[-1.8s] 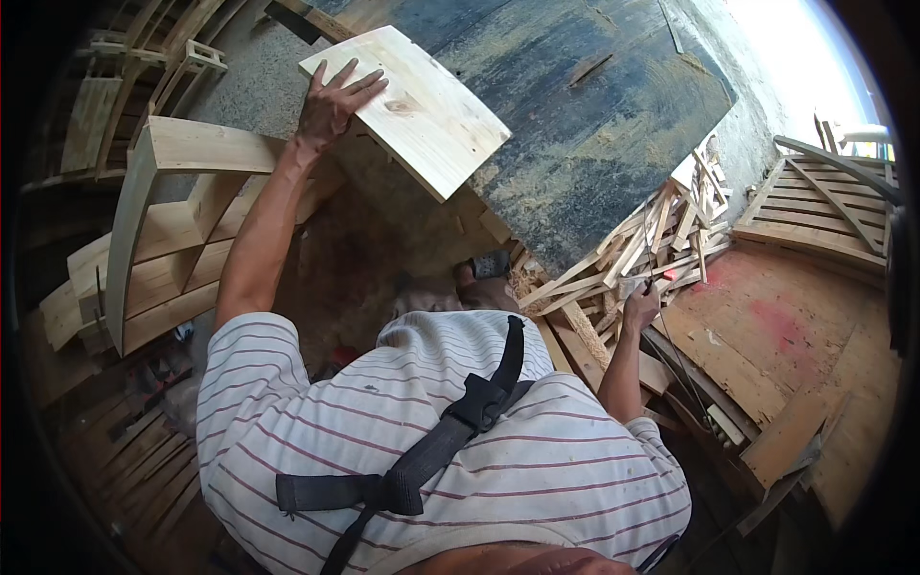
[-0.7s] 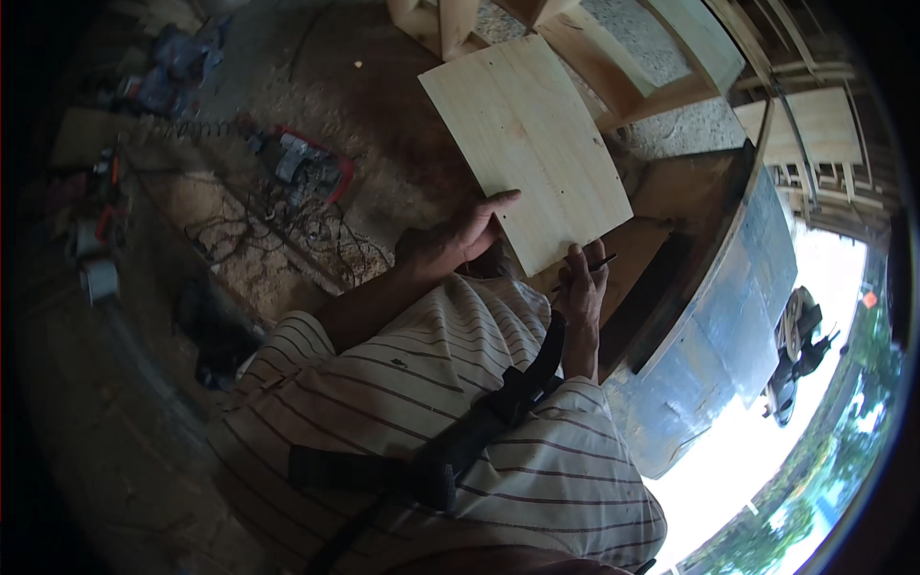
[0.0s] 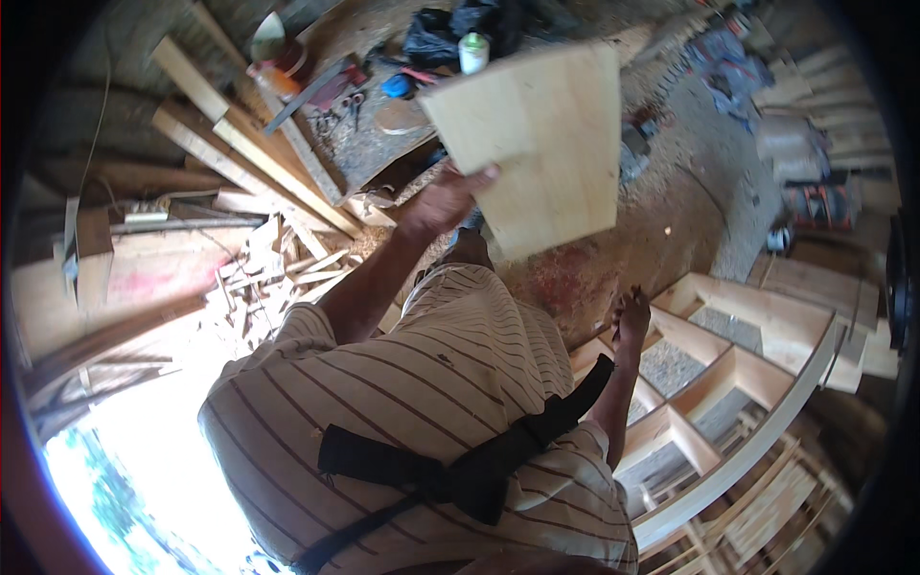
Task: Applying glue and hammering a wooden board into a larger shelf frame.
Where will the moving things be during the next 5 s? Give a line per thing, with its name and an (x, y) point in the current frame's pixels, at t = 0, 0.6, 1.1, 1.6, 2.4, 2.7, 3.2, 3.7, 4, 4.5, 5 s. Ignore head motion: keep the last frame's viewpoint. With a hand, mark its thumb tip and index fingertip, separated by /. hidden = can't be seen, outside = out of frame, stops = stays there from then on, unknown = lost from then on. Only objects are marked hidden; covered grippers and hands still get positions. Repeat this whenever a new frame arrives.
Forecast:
light wooden board: (535, 144) (243, 178) (288, 146) (465, 80) (589, 114) (590, 110) (608, 104) (599, 106) (503, 73) (364, 114) (412, 79)
white glue bottle with green nozzle: (473, 55) (473, 55) (476, 49) (606, 30) (722, 40) (716, 43) (779, 129) (792, 155) (677, 52) (516, 9) outside
thin dark pen: (621, 310) (493, 194) (379, 112) stops
left hand: (493, 167)/(496, 146) (222, 218)/(221, 211) (257, 182)/(260, 182) (422, 100)/(423, 93) (572, 128)/(574, 115) (570, 124)/(574, 107) (554, 111)/(563, 96) (537, 109)/(545, 96) (445, 89)/(445, 80) (330, 143)/(326, 151) (373, 103)/(352, 86)
right hand: (628, 293)/(627, 287) (394, 119)/(386, 114) (471, 77)/(471, 68) (613, 72)/(621, 63) (758, 51)/outside (752, 52)/(704, 13) (805, 141)/(779, 105) (818, 174)/(796, 137) (706, 84)/(681, 82) (536, 43)/(536, 39) (528, 38)/(528, 37)

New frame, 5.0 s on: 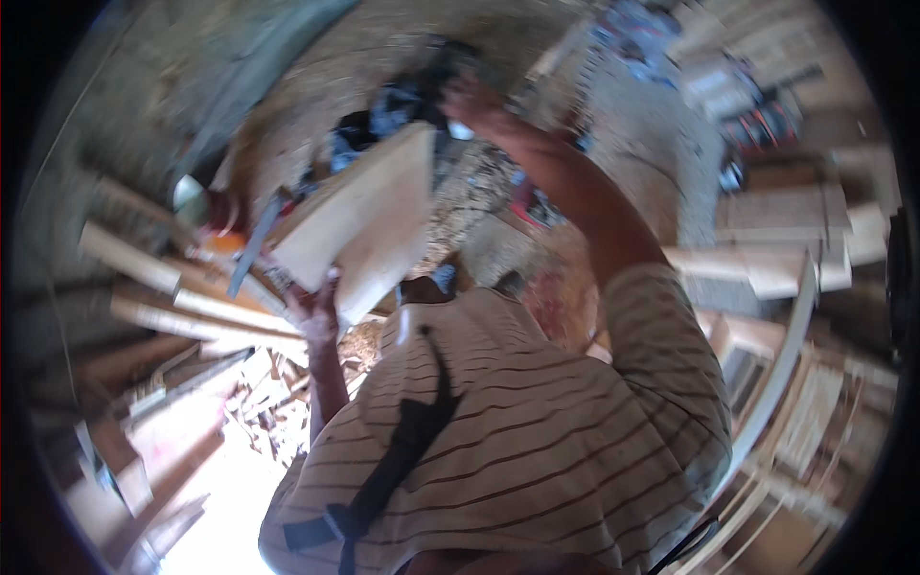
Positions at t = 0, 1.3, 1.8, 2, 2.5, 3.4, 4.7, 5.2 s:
light wooden board: (359, 223) (431, 195) (433, 182) (434, 179) (430, 171) (322, 237) (482, 201) (471, 212)
white glue bottle with green nozzle: (460, 126) (460, 126) (460, 126) (460, 126) (460, 126) (460, 126) (625, 62) (566, 102)
left hand: (334, 268)/(302, 249) (409, 231)/(406, 221) (421, 218)/(411, 212) (416, 220)/(409, 207) (417, 213)/(409, 205) (287, 313)/(253, 277) (446, 225)/(427, 207) (470, 227)/(453, 204)
right hand: (450, 109)/(449, 108) (511, 162)/(483, 121) (430, 203)/(387, 164) (496, 164)/(467, 114) (445, 215)/(397, 194) (373, 202)/(364, 112) (617, 62)/(602, 46) (598, 78)/(505, 29)

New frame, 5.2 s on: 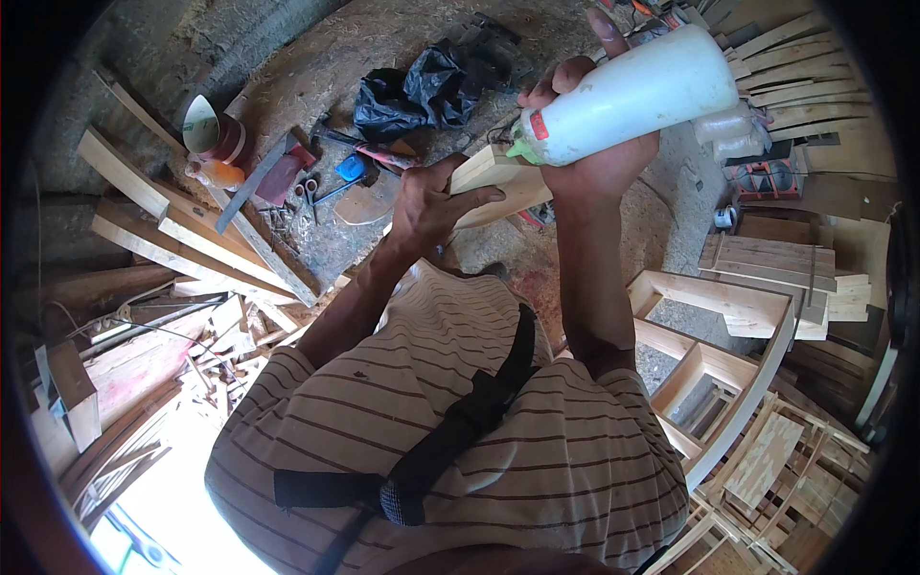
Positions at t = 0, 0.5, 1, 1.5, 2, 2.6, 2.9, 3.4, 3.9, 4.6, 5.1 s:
light wooden board: (499, 184) (504, 170) (504, 163) (494, 154) (489, 152) (291, 194) (315, 188) (354, 150) (411, 111) (414, 87) (450, 92)
white glue bottle with green nozzle: (630, 98) (668, 119) (702, 141) (698, 123) (678, 92) (494, 103) (496, 99) (492, 89) stops
left hand: (497, 198)/(482, 173) (485, 189)/(468, 163) (465, 188)/(446, 143) (458, 182)/(437, 140) (460, 170)/(437, 136) (231, 213)/(230, 211) (252, 205)/(263, 201) (300, 154)/(308, 156) (400, 140)/(392, 131) (444, 158)/(426, 129) (454, 162)/(426, 125)
right hand: (661, 86)/(590, 20) (684, 105)/(644, 53) (714, 130)/(695, 87) (710, 114)/(686, 67) (695, 78)/(668, 43) (511, 108)/(509, 97) (498, 77)/(498, 73) (481, 66)/(487, 29) (414, 95)/(438, 54) (428, 96)/(429, 36) (482, 105)/(448, 45)

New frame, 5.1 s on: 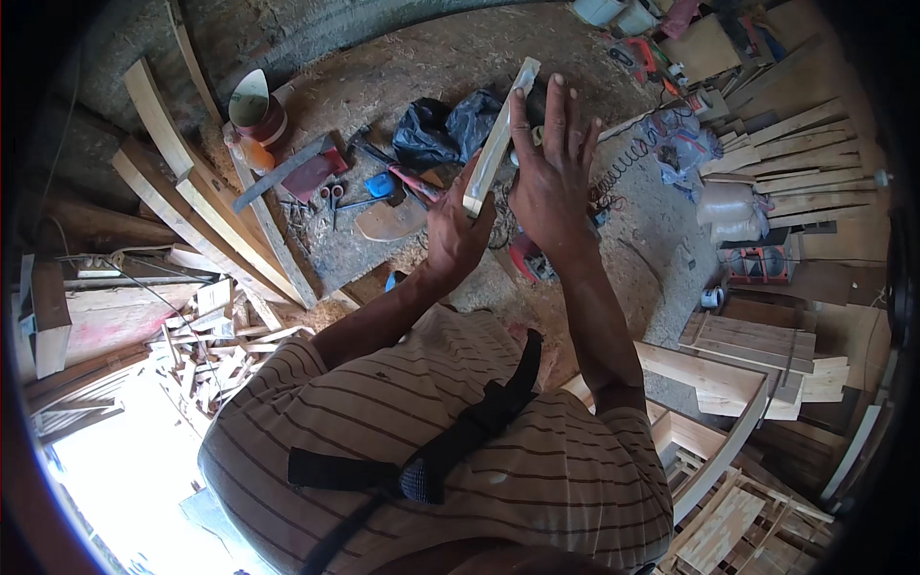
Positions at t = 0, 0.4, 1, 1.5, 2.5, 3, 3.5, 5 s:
light wooden board: (499, 139) (494, 136) (518, 166) (519, 164) (531, 172) (532, 166) (516, 199) (480, 144)
left hand: (486, 203)/(472, 164) (482, 198)/(468, 154) (482, 229)/(483, 184) (485, 226)/(489, 177) (495, 234)/(499, 178) (497, 226)/(499, 171) (500, 249)/(523, 197) (367, 134)/(390, 122)
right hand: (527, 158)/(514, 98) (531, 204)/(489, 160) (626, 133)/(573, 86) (585, 168)/(541, 128) (564, 208)/(520, 188) (558, 212)/(526, 184) (626, 181)/(597, 156) (675, 265)/(710, 209)

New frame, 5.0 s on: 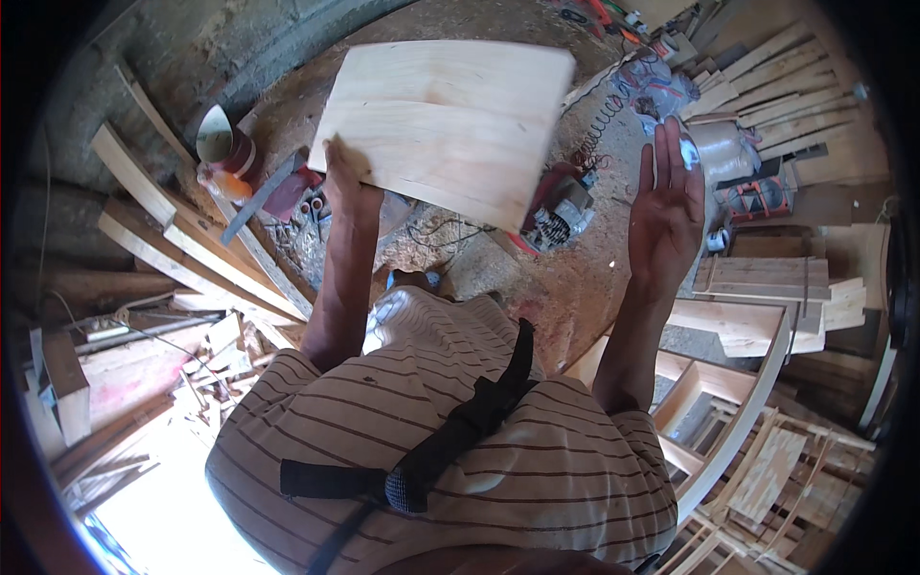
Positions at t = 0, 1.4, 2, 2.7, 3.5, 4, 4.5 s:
light wooden board: (443, 126) (469, 97) (479, 104) (475, 76) (535, 70) (681, 249) (687, 360)
left hand: (330, 141)/(351, 125) (384, 130)/(415, 123) (394, 129)/(426, 122) (387, 116)/(421, 104) (441, 58)/(448, 46) (645, 238)/(657, 213) (676, 330)/(682, 317)
right hand: (659, 202)/(682, 136) (627, 146)/(597, 82) (609, 97)/(587, 46) (565, 132)/(547, 95) (610, 216)/(595, 171) (664, 340)/(664, 324) (658, 424)/(660, 414)

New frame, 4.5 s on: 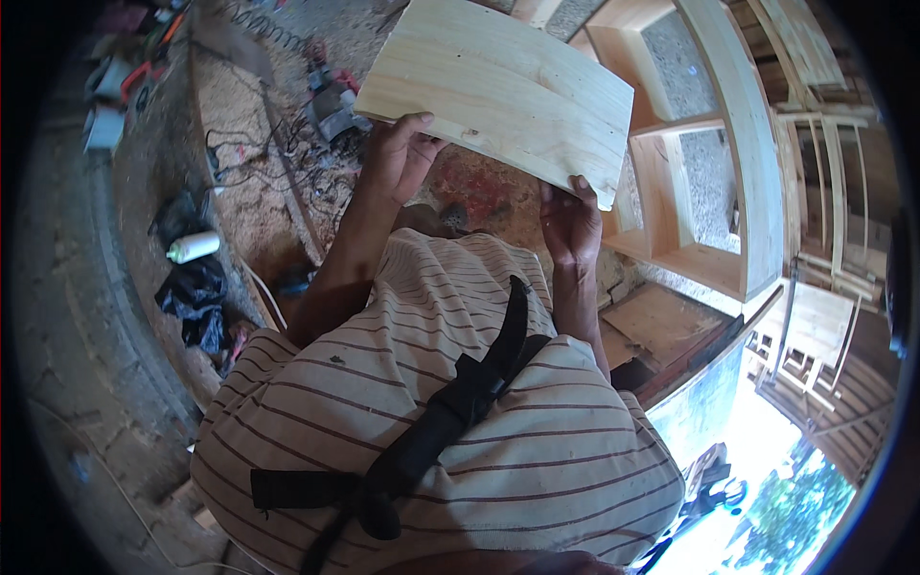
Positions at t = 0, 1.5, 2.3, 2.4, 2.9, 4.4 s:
light wooden board: (500, 93) (572, 101) (549, 124) (558, 122) (583, 116) (595, 110)
left hand: (425, 114)/(423, 86) (533, 96)/(528, 70) (513, 102)/(517, 102) (530, 103)/(535, 104) (561, 98)/(565, 100) (579, 98)/(581, 100)
right hand: (579, 180)/(579, 157) (620, 114)/(644, 86) (536, 157)/(543, 154) (550, 149)/(553, 148) (582, 136)/(593, 137) (597, 137)/(602, 137)

